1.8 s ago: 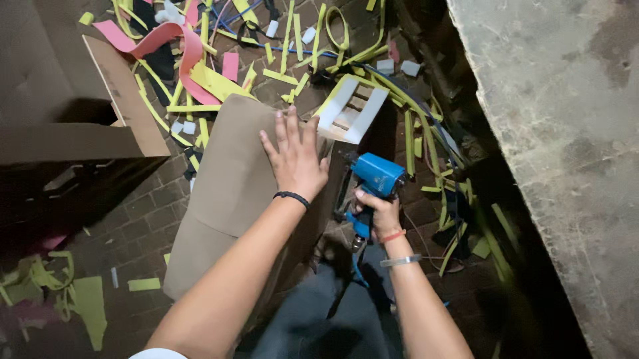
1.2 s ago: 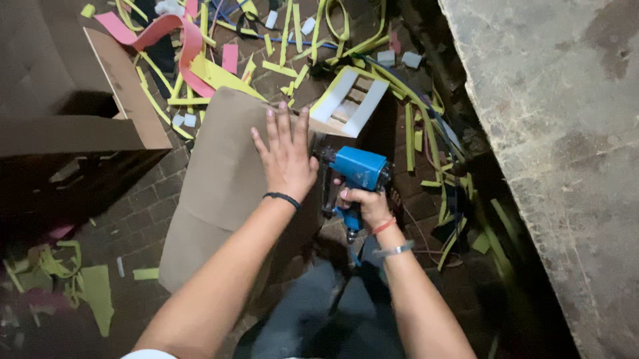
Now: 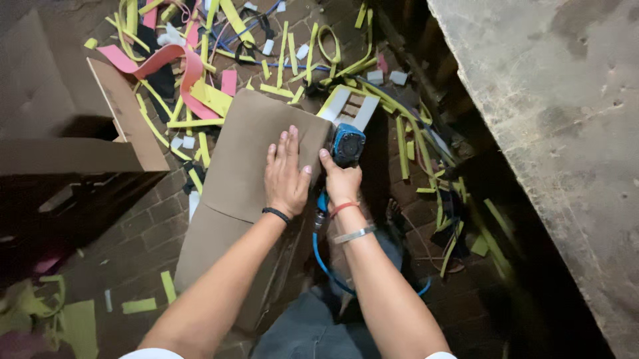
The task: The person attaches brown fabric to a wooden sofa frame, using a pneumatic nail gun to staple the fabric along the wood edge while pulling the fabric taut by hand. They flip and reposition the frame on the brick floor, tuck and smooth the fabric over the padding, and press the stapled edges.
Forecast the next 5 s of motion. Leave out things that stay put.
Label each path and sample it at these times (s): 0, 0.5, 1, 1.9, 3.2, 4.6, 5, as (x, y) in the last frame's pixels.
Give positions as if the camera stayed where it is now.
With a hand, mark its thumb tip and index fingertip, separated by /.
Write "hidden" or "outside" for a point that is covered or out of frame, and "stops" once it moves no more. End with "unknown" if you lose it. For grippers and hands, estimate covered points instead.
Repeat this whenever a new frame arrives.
blue pneumatic nail gun: (345, 152) (358, 150) (568, 71) (551, 104) (551, 104) (371, 146) (308, 138)
wooden sofa frame with brown fabric and yellow foam: (262, 199) (257, 200) (256, 193) (261, 198) (274, 201) (250, 188) (233, 185)
left hand: (310, 167)/(293, 129) (311, 157)/(303, 123) (318, 152)/(311, 119) (313, 170)/(305, 133) (295, 148)/(278, 111) (285, 149)/(267, 106) (278, 149)/(258, 105)
right hand: (321, 149)/(329, 148) (339, 151)/(345, 157) (529, 96)/(573, 57) (345, 137)/(335, 137) (352, 137)/(345, 146) (369, 163)/(380, 147) (305, 152)/(313, 140)

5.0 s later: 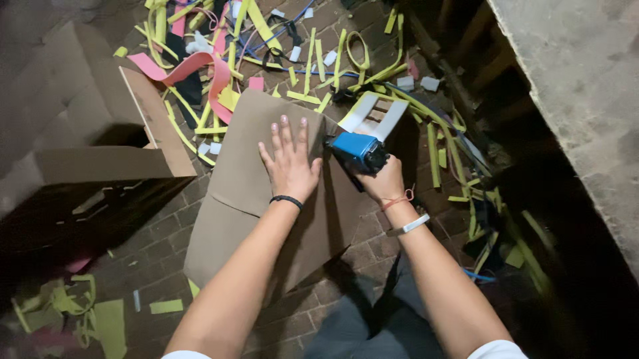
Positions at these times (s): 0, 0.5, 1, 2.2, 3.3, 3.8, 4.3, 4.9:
blue pneumatic nail gun: (357, 156) (338, 174) (317, 219) (407, 140) (368, 197) (355, 233) (347, 252) (329, 290)
wooden sofa frame with brown fabric and yellow foam: (275, 199) (275, 201) (268, 197) (315, 214) (317, 214) stops
left hand: (318, 162)/(302, 119) (307, 186)/(290, 138) (271, 196)/(274, 162) (351, 152)/(358, 124) (338, 210)/(323, 144) (332, 226)/(324, 150) (327, 236)/(307, 171) (316, 269)/(293, 212)
right hand: (349, 166)/(356, 154) (335, 187)/(341, 179) (320, 228)/(329, 221) (414, 164)/(422, 148) (393, 215)/(416, 203) (381, 247)/(404, 235) (368, 265)/(391, 255) (354, 298)/(377, 289)

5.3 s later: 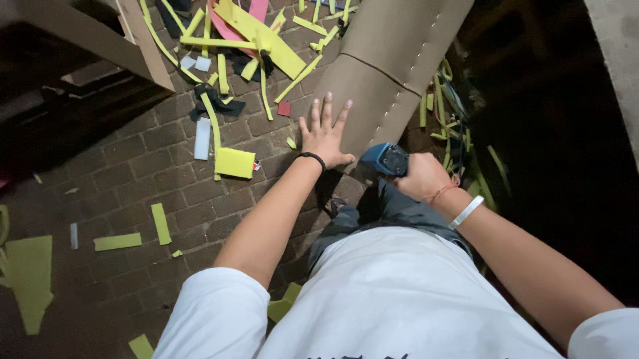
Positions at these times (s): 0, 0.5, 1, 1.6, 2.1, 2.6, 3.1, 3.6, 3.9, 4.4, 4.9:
blue pneumatic nail gun: (385, 162) (381, 180) (495, 104) (628, 34) outside stops
wooden sofa frame with brown fabric and yellow foam: (384, 80) (386, 80) (376, 83) (363, 72) (361, 71) (357, 84) (356, 83) (365, 72) (366, 79) (367, 79) (367, 86)
left hand: (351, 161)/(349, 101) (346, 166)/(347, 104) (364, 140)/(349, 94) (405, 98)/(395, 44) (395, 74)/(379, 33) (371, 85)/(338, 53) (367, 97)/(338, 61) (368, 89)/(337, 55) (366, 94)/(336, 58) (373, 86)/(334, 53) (372, 98)/(332, 58)
right hand: (391, 180)/(405, 175) (392, 195)/(396, 187) (471, 125)/(476, 122) (582, 65)/(615, 35) (471, 11)/outside (401, 34)/outside (403, 33)/outside (401, 109)/(383, 80) (399, 126)/(385, 93) (401, 125)/(387, 100) (580, 43)/(606, 27)

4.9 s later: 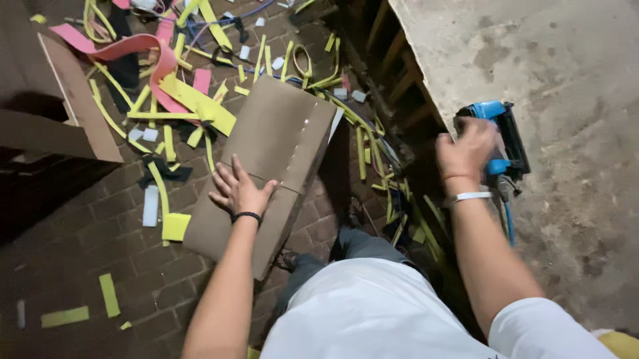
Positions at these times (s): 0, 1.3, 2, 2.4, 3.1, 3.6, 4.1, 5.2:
blue pneumatic nail gun: (496, 138) (301, 174) (466, 123) (471, 130) (321, 133) (322, 120) (339, 99) (464, 112)
wooden sofa frame with brown fabric and yellow foam: (270, 175) (266, 156) (266, 166) (259, 168) stops
left hand: (276, 184)/(232, 154) (283, 172)/(241, 144) (293, 176)/(272, 144) (303, 173)/(287, 138) (282, 146)/(261, 115) (288, 146)/(269, 114) (289, 146)/(270, 116) (312, 132)/(312, 119)
right hand: (442, 136)/(458, 123) (322, 189)/(328, 178) (452, 147)/(473, 120) (453, 154)/(471, 126) (333, 150)/(338, 142) (333, 135)/(338, 125) (348, 118)/(355, 112) (414, 124)/(415, 114)

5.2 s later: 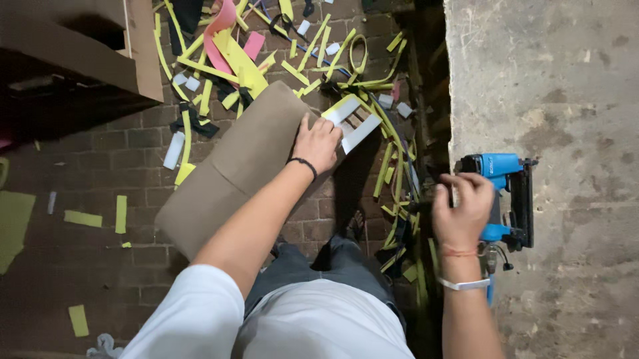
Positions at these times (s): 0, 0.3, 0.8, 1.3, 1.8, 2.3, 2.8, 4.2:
wooden sofa frame with brown fabric and yellow foam: (260, 170) (252, 178) (221, 192) (202, 213) (213, 205) (241, 215) (252, 208) (213, 224)
left hand: (331, 151)/(336, 137) (316, 160)/(308, 161) (219, 188)/(210, 204) (198, 219)/(191, 236) (230, 208)/(226, 212) (235, 208)/(243, 196) (251, 209)/(239, 208) (155, 256)/(130, 242)
right hand: (440, 188)/(446, 179) (384, 194)/(387, 182) (330, 196)/(334, 182) (279, 215)/(278, 201) (286, 239)/(294, 223) (433, 239)/(475, 227) (476, 230)/(511, 219) (267, 220)/(278, 210)

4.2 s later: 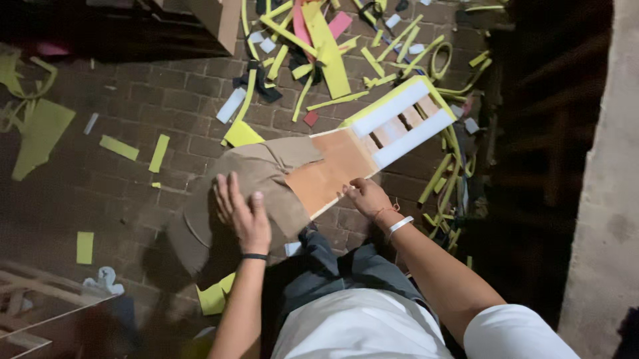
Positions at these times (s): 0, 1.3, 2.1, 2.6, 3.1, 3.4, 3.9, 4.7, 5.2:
wooden sofa frame with brown fabric and yellow foam: (305, 179) (335, 207) (372, 55) (619, 42) outside outside outside outside outside
left hand: (260, 192)/(236, 172) (181, 255)/(188, 267) (216, 13)/(238, 27) outside outside outside outside outside outside
right hand: (347, 191)/(355, 185) (343, 147)/(357, 157) (612, 149)/(593, 115) outside (528, 311)/(532, 302) (593, 339)/(561, 350) outside (623, 123)/(620, 150) outside

